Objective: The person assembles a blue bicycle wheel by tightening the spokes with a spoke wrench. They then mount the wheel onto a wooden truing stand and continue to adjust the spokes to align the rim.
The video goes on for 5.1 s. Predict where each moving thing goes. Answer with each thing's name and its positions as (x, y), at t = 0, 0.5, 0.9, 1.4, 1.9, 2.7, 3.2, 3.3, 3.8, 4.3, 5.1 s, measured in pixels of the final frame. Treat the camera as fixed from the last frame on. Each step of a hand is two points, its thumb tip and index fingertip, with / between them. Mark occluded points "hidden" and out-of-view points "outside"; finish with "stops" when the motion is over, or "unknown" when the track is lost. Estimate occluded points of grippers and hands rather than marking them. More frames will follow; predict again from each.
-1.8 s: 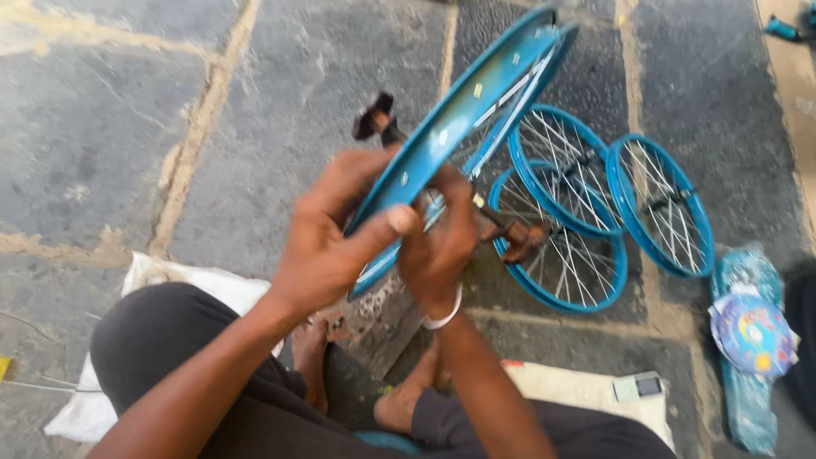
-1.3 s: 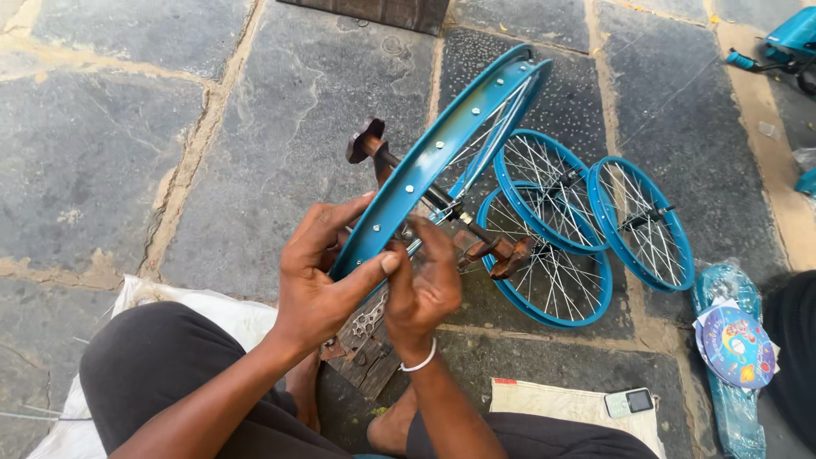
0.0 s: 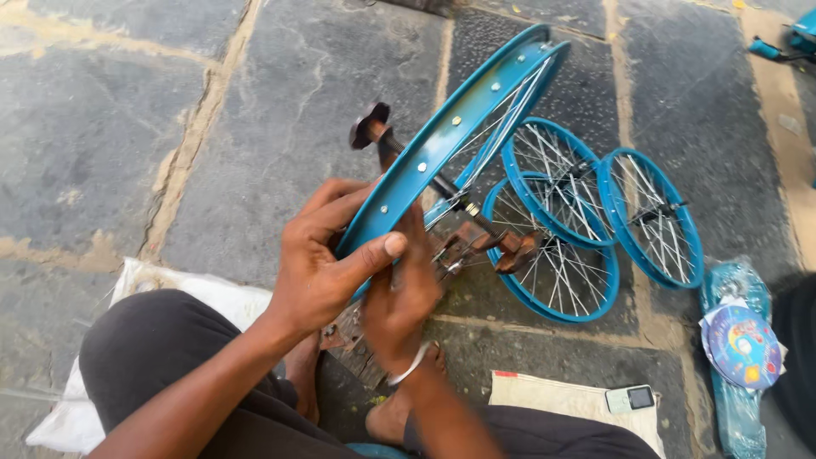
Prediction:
blue spoked bicycle wheel: (453, 147) (459, 139) (451, 132) (455, 148) (458, 136) (450, 123) (435, 149) (430, 156) (445, 159) (432, 178) (421, 177)
small metal spoke wrench: hidden (421, 222) (473, 185) (417, 210) hidden hidden hidden hidden (423, 287) (444, 268) (439, 261)
left hand: (403, 242)/(390, 183) (407, 241)/(382, 182) (402, 244)/(380, 152) (408, 244)/(385, 184) (402, 245)/(394, 188) (398, 237)/(385, 170) (396, 245)/(385, 187) (396, 244)/(386, 183) (274, 221)/(309, 224) (298, 311)/(306, 316) (346, 307)/(333, 289)
right hand: (381, 235)/(403, 203) (380, 214)/(408, 194) (460, 199)/(475, 178) (410, 217)/(397, 161) (384, 231)/(405, 202) (385, 212)/(401, 175) (369, 230)/(398, 195) (379, 232)/(399, 193) (422, 266)/(429, 282) (413, 251)/(433, 264) (409, 245)/(423, 271)

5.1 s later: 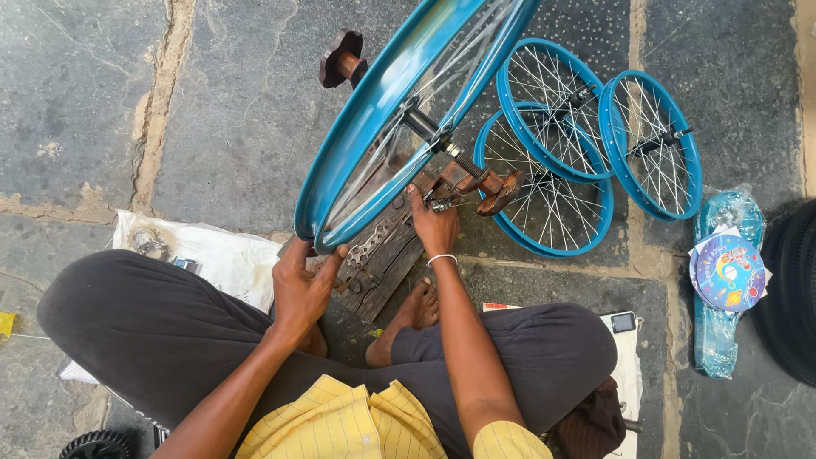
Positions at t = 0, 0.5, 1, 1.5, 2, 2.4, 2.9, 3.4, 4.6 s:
blue spoked bicycle wheel: (414, 115) (413, 117) (404, 120) (411, 91) (425, 141) (442, 121) (446, 115) (437, 124) (453, 107)
small metal spoke wrench: (441, 205) (439, 205) (435, 207) (411, 217) (404, 197) (411, 191) (404, 197) (394, 209) (400, 200)
left hand: (342, 249)/(329, 231) (338, 143)/(314, 96) (333, 246)/(311, 233) (316, 229)/(286, 179) (355, 232)/(341, 183) (384, 218)/(355, 163) (389, 217)/(368, 160) (384, 214)/(360, 169) (387, 220)/(372, 159)
right hand: (411, 189)/(426, 216) (408, 189)/(425, 205) (405, 191)/(420, 207) (403, 220)/(417, 215) (393, 216)/(419, 185) (389, 190)/(387, 143) (371, 200)/(399, 176) (366, 191)/(390, 170) (371, 199)/(397, 172)

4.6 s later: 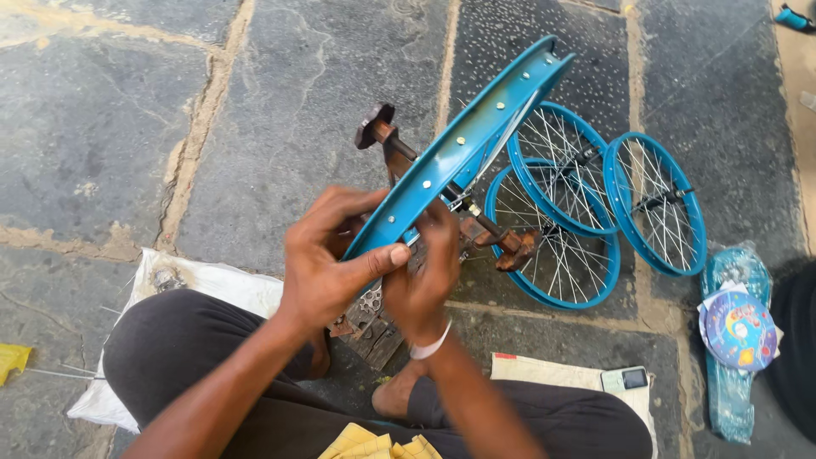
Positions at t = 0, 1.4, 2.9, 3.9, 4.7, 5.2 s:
blue spoked bicycle wheel: (459, 156) (446, 164) (415, 162) (418, 169) (410, 166) (402, 164)
small metal spoke wrench: (412, 235) hidden (425, 262) (443, 251) (442, 254) (415, 263)
left hand: (402, 253)/(388, 199) (397, 254)/(376, 201) (249, 254)/(267, 257) (348, 294)/(329, 298) (346, 266)/(326, 239) (323, 292)/(304, 279)
right hand: (386, 234)/(409, 211) (402, 221)/(403, 195) (406, 251)/(425, 267) (411, 236)/(432, 254) (409, 239)/(433, 248) (398, 255)/(417, 270)

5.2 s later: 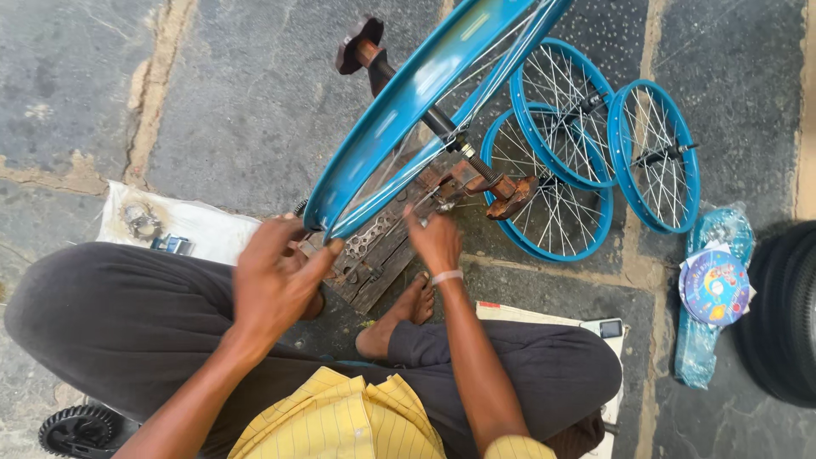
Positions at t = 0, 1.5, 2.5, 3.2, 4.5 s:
blue spoked bicycle wheel: (431, 112) (485, 120) (494, 128) (484, 118) (488, 121)
small metal spoke wrench: (423, 221) hidden hidden (447, 188) hidden
left hand: (332, 244)/(313, 228) (420, 225)/(407, 155) (435, 209)/(435, 144) (429, 207)/(423, 147) (412, 179)/(412, 174)
right hand: (407, 211)/(424, 228) (403, 200)/(425, 179) (432, 187)/(451, 154) (430, 185)/(437, 137) (434, 176)/(428, 161)

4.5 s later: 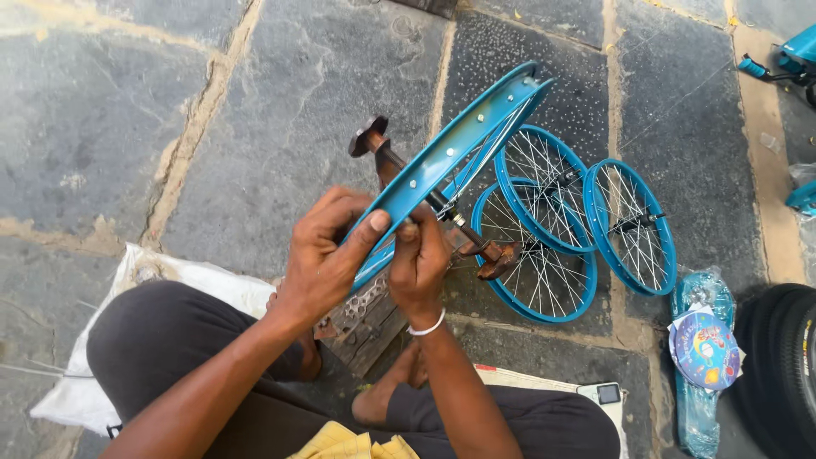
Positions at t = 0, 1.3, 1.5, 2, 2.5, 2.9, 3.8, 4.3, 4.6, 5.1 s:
blue spoked bicycle wheel: (446, 172) (437, 181) (435, 165) (408, 176) (414, 179) (414, 178) (410, 174) (422, 167) (440, 167) (441, 176)
small metal spoke wrench: hidden (422, 211) (426, 250) (424, 253) (428, 257) (428, 258) (424, 256) (400, 275) (381, 250) (403, 240)
left hand: (383, 220)/(384, 218) (406, 183)/(396, 152) (337, 202)/(350, 190) (279, 254)/(285, 260) (330, 305)/(313, 287) (339, 294)/(321, 295) (330, 289)/(313, 278) (318, 289)/(303, 254) (361, 280)/(349, 225) (388, 262)/(372, 217)
right hand: (405, 221)/(400, 209) (402, 227)/(438, 206) (415, 270)/(420, 262) (395, 247)/(413, 260) (397, 244)/(418, 256) (397, 244)/(418, 258) (396, 241)/(413, 258) (388, 274)/(402, 281) (375, 257)/(391, 232) (381, 239)/(385, 206)

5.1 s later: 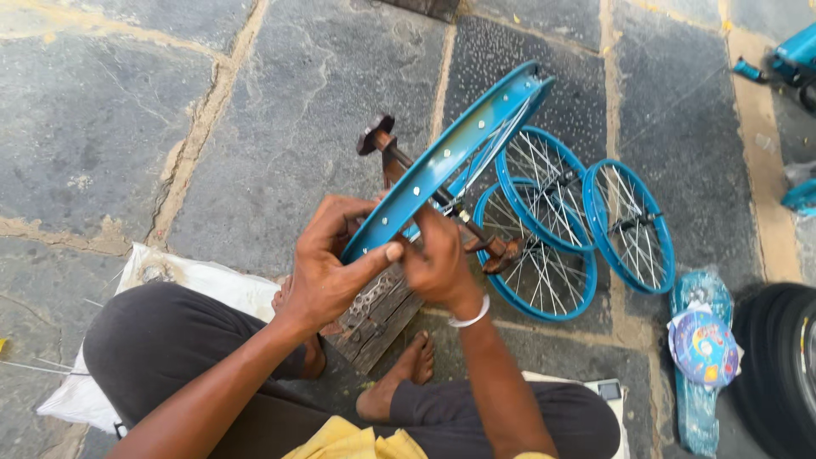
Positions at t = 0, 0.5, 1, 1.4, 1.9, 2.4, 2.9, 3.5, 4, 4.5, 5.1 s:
blue spoked bicycle wheel: (449, 168) (450, 166) (457, 166) (471, 175) (473, 178) (469, 171) (467, 168) (456, 169) (459, 176) (463, 142) (448, 148)
small metal spoke wrench: (411, 231) (414, 231) (427, 230) (443, 224) (430, 235) (428, 238) (423, 232) (423, 229) (419, 238) (424, 217) (431, 193)
left hand: (397, 250)/(381, 207) (400, 249)/(392, 206) (402, 251)/(384, 198) (422, 240)/(404, 190) (417, 247)/(399, 194) (419, 243)/(411, 189) (421, 239)/(410, 186) (412, 238)/(397, 187) (416, 243)/(405, 192) (438, 190)/(420, 94) (421, 207)/(392, 130)
right hand: (389, 229)/(394, 197) (403, 227)/(408, 201) (429, 234)/(436, 215) (427, 204)/(437, 184) (401, 213)/(419, 191) (396, 222)/(431, 196) (398, 222)/(425, 204) (392, 212)/(420, 197) (394, 228)/(422, 206) (430, 183)/(445, 151) (408, 190)/(425, 171)

